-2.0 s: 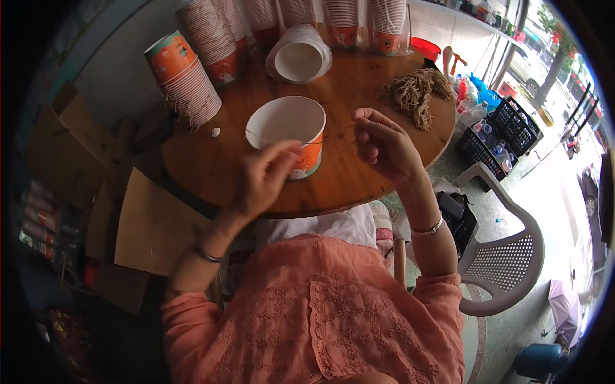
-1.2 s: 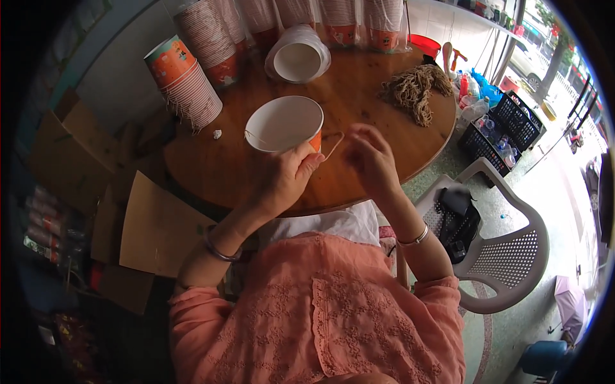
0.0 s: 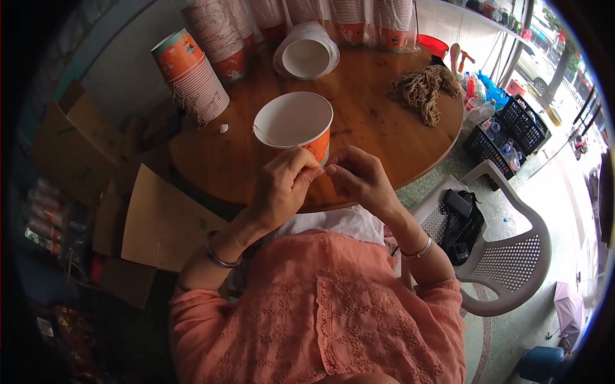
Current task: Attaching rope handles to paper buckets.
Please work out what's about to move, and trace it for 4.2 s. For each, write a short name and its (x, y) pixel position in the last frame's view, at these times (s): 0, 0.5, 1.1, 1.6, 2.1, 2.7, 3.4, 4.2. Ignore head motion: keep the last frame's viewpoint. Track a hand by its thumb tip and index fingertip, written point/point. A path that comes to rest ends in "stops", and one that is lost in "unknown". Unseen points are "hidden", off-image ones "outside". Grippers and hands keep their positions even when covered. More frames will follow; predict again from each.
orange paper bucket: (294, 128) (294, 128) (301, 134) (278, 146) (272, 144) (270, 153) (281, 148) (299, 136)
piece of twine: (323, 168) (324, 160) (330, 99) (301, 113) (311, 115) (308, 132) (278, 136) (303, 115)
left hand: (322, 169)/(313, 167) (316, 158)/(316, 155) (297, 136)/(295, 129) (263, 158)/(260, 150) (273, 162)/(271, 153) (291, 157)/(299, 149) (290, 165)/(297, 164) (296, 151)/(293, 142)
right hand: (330, 167)/(331, 170) (333, 151)/(334, 158) (339, 107)/(335, 108) (302, 140)/(304, 139) (303, 143)/(306, 141) (311, 155)/(306, 143) (312, 136)/(308, 129) (302, 146)/(295, 138)

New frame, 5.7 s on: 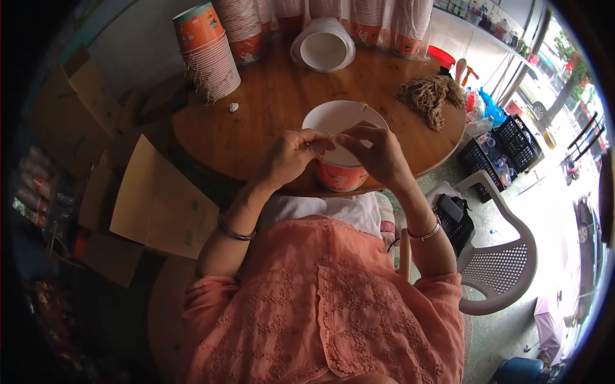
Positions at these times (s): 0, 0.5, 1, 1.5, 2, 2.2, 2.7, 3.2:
orange paper bucket: (344, 144) (344, 143) (332, 143) (332, 141) (334, 144) (334, 142) (334, 140) (330, 138)
piece of twine: (332, 137) (352, 119) (331, 138) (332, 120) (343, 113) stops
left hand: (327, 145)/(333, 146) (324, 146)/(331, 142) (321, 147)/(321, 145) (306, 130)/(306, 135) (307, 139)/(313, 138) stops
right hand: (345, 141)/(342, 138) (334, 140)/(332, 136) (346, 130)/(346, 128) (327, 149)/(325, 144) (316, 135)/(313, 129) (321, 133)/(317, 135) (324, 141)/(324, 140) (326, 141)/(322, 138)

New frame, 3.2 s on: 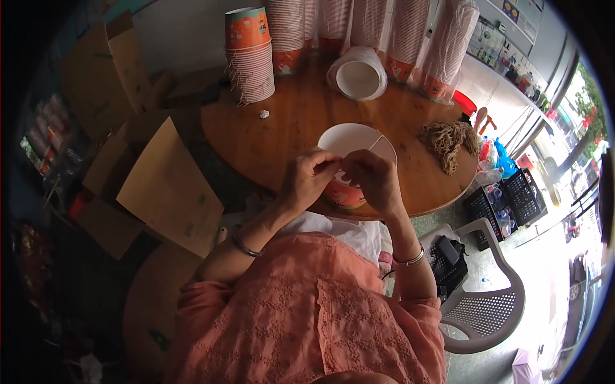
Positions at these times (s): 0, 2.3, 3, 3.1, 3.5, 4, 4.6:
orange paper bucket: (355, 163) (349, 172) (364, 159) (349, 127) (330, 88) (300, 52) (316, 73)
piece of twine: (375, 144) hidden (389, 123) (377, 115) (334, 87) (312, 45) (304, 82)
left hand: (335, 162)/(339, 157) (350, 177)/(350, 173) (352, 172)/(350, 166) (337, 139)/(337, 135) (318, 79)/(320, 75) (282, 39)/(284, 34) (300, 67)/(308, 60)
right hand: (351, 165)/(347, 162) (354, 149)/(356, 139) (408, 91)/(408, 92) (397, 98)/(397, 99) (349, 124)/(344, 100) (360, 77)/(362, 66) (357, 60)/(353, 68)

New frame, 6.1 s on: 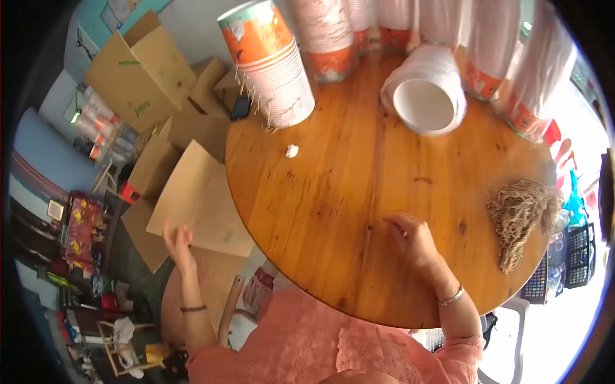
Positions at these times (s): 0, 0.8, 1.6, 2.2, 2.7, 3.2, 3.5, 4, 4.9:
orange paper bucket: (423, 105) (423, 105) (423, 105) (431, 105) (415, 119) (383, 168) (390, 161) stops
left hand: (186, 223)/(175, 214) (397, 192)/(403, 190) (401, 111)/(400, 97) (406, 97)/(398, 96) (382, 115)/(379, 107) (335, 152)/(344, 128) (322, 166)/(320, 140) (375, 202)/(385, 225) (380, 222)/(382, 218)
right hand: (394, 226)/(392, 220) (502, 202)/(501, 198) (463, 132)/(467, 128) (459, 115)/(464, 119) (459, 149)/(470, 134) (504, 196)/(506, 196) (488, 200)/(490, 196) (404, 213)/(402, 205) (395, 227)/(397, 224)

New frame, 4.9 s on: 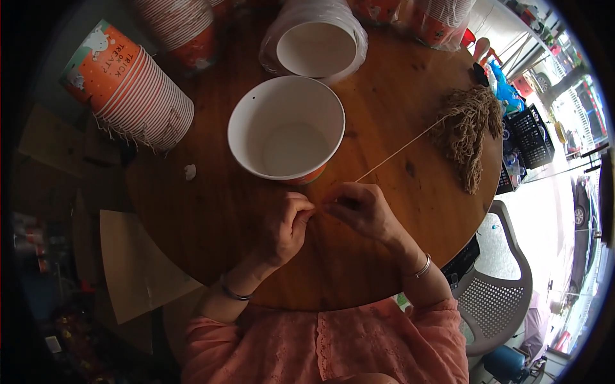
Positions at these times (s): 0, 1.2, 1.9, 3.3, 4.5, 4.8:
orange paper bucket: (286, 130) (307, 151) (323, 165) (311, 160) (309, 158) (297, 157)
piece of twine: (392, 156) (420, 164) (413, 171) (413, 169) (408, 175) (407, 169)
left hand: (310, 208)/(310, 205) (313, 186)/(311, 162) (322, 205)/(322, 173) (317, 197)/(323, 175) (329, 207)/(326, 204) (320, 196)/(322, 168)
right hand: (329, 207)/(329, 203) (353, 180)/(353, 174) (342, 203)/(349, 197) (353, 188)/(347, 189) (340, 202)/(338, 204) (343, 181)/(342, 181)

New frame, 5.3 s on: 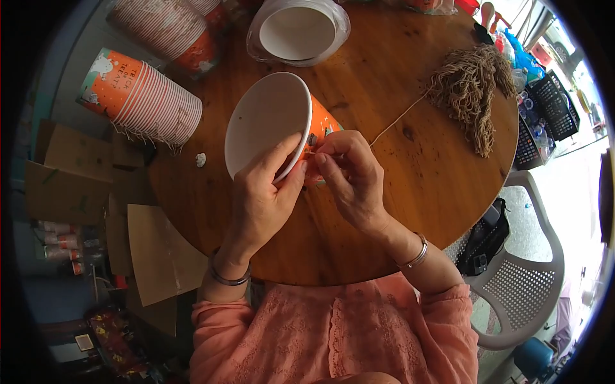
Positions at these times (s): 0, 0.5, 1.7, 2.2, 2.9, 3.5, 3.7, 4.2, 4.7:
orange paper bucket: (279, 128) (282, 126) (264, 139) (251, 135) stops
piece of twine: (391, 125) (395, 123) (392, 122) (397, 107) (320, 154) (317, 169) (322, 154) (329, 148) (333, 141)
left hand: (304, 161)/(302, 133) (309, 158)/(308, 135) (314, 146)/(315, 143) (282, 115)/(278, 112) (312, 135)/(316, 130) (301, 123)/(305, 129) (296, 120)/(300, 126) (321, 138)/(323, 137) (316, 125)/(321, 132)
right hand: (319, 159)/(324, 153) (324, 155)/(329, 150) (325, 147)/(324, 141) (331, 132)/(331, 111) (315, 113)/(318, 113) (335, 123)/(331, 132) (330, 164)/(325, 176) (337, 130)/(327, 122) (344, 150)/(342, 150)

